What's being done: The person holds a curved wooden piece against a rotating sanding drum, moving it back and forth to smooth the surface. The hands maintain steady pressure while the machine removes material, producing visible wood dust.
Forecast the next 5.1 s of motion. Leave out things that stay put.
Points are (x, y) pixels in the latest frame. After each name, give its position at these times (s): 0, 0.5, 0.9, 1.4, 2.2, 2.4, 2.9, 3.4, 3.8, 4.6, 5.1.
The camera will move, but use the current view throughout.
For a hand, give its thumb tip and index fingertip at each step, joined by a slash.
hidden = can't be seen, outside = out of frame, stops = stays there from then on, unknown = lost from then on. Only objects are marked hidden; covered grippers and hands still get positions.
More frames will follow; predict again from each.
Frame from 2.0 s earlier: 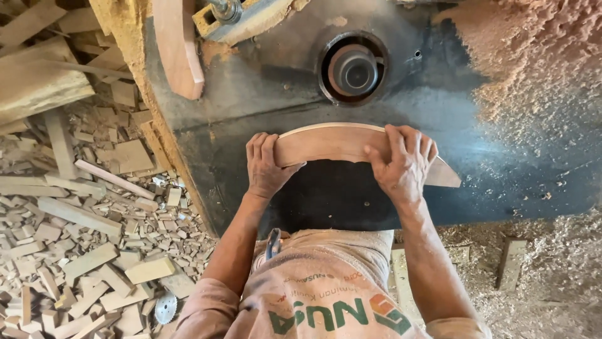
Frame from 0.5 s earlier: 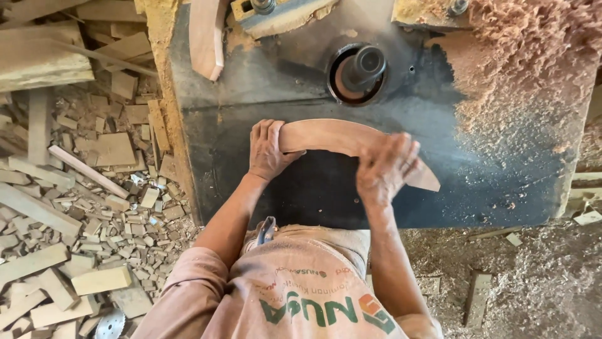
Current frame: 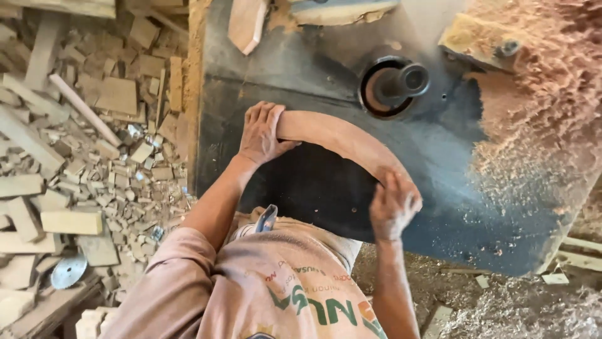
curved wooden piece: (344, 137) (359, 130) (369, 120) (369, 113) (369, 109) (367, 108) (363, 106) (359, 104) (355, 105) (362, 106) (363, 106)
left hand: (298, 147)/(285, 110) (317, 138)/(304, 99) (322, 127)/(310, 87) (320, 118)/(309, 79) (317, 115)/(308, 75) (314, 115)/(306, 74) (309, 113)/(298, 74) (305, 113)/(294, 74) (304, 114)/(289, 75) (309, 115)/(299, 76) (309, 115)/(297, 76)
right hand: (373, 183)/(383, 173) (393, 174)/(401, 167) (399, 162)/(406, 156) (399, 153)/(406, 147) (399, 148)/(406, 141) (399, 146)/(405, 139) (393, 142)/(398, 135) (392, 139)/(396, 133) (389, 139)/(393, 132) (395, 143)/(399, 137) (396, 141)/(399, 135)

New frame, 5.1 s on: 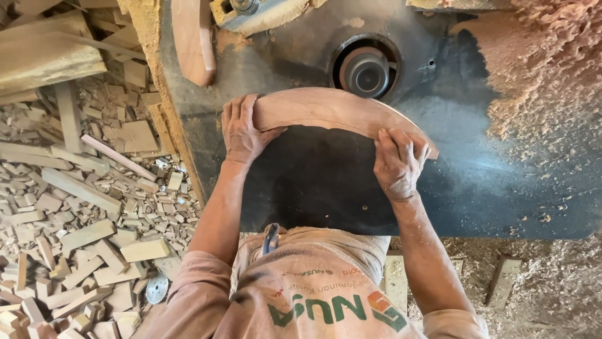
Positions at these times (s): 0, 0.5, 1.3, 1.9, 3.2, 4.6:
curved wooden piece: (334, 108) (333, 109) (327, 108) (321, 107) (335, 114) (332, 107)
left hand: (284, 130)/(257, 98) (282, 132)/(255, 99) (278, 132)/(248, 101) (275, 131)/(244, 102) (288, 135)/(257, 103) (280, 130)/(252, 99)
right hand: (380, 139)/(381, 132) (378, 136)/(378, 130) (372, 133)/(372, 127) (367, 131)/(367, 124) (380, 145)/(381, 137) (377, 134)/(377, 128)

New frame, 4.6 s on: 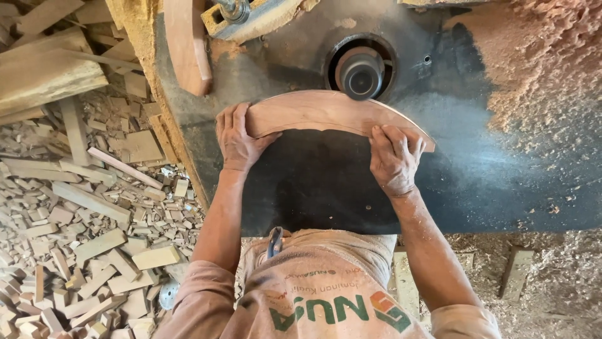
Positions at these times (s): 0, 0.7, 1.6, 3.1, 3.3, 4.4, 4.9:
curved wooden piece: (327, 110) (320, 110) (316, 108) (303, 121) (308, 117) (304, 108) (301, 106)
left hand: (278, 135)/(248, 106) (275, 136)/(242, 107) (269, 136)/(235, 109) (277, 138)/(240, 115) (282, 135)/(244, 109) (274, 129)/(238, 102) (270, 127)/(234, 103)
right hand: (374, 135)/(374, 129) (366, 131)/(366, 126) (360, 130)/(358, 124) (361, 151)/(360, 146) (368, 147)/(367, 140) (361, 134)/(361, 129) (355, 132)/(357, 126)

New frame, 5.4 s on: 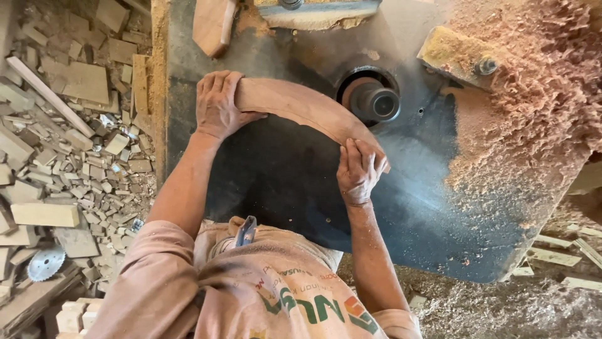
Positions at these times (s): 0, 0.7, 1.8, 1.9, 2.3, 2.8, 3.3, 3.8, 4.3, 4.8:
curved wooden piece: (307, 105) (305, 104) (297, 101) (296, 100) (295, 100) (293, 98) (290, 98) (288, 97) stops
left hand: (266, 117)/(241, 78) (263, 115)/(236, 77) (255, 116)/(227, 78) (254, 115)/(226, 78) (253, 116)/(225, 77) (251, 115)/(222, 76) (248, 115)/(220, 77) (246, 114)/(217, 77) (244, 114)/(214, 78) (240, 113)/(212, 77)
right hand: (343, 145)/(348, 140) (341, 142)/(346, 137) (337, 137)/(340, 131) (336, 136)/(340, 130) (335, 135)/(339, 129) (334, 133)/(338, 128) (331, 133)/(336, 127) (329, 130)/(333, 124) (327, 128)/(331, 123) (326, 127)/(329, 122)

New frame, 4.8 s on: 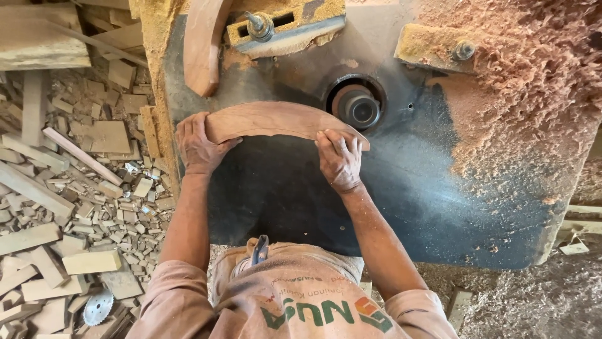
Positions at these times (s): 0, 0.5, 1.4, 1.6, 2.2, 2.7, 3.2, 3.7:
left hand: (238, 142)/(207, 115) (239, 141)/(205, 115) (238, 141)/(202, 116) (237, 140)/(202, 117) (237, 140)/(200, 116) (235, 139)/(200, 116) (233, 139)/(197, 116) (230, 140)/(195, 117)
right hand: (316, 139)/(318, 134) (315, 138)/(316, 133) (311, 136)/(313, 130) (311, 135)/(313, 129) (313, 134)/(312, 130) (311, 135)/(309, 129) stops

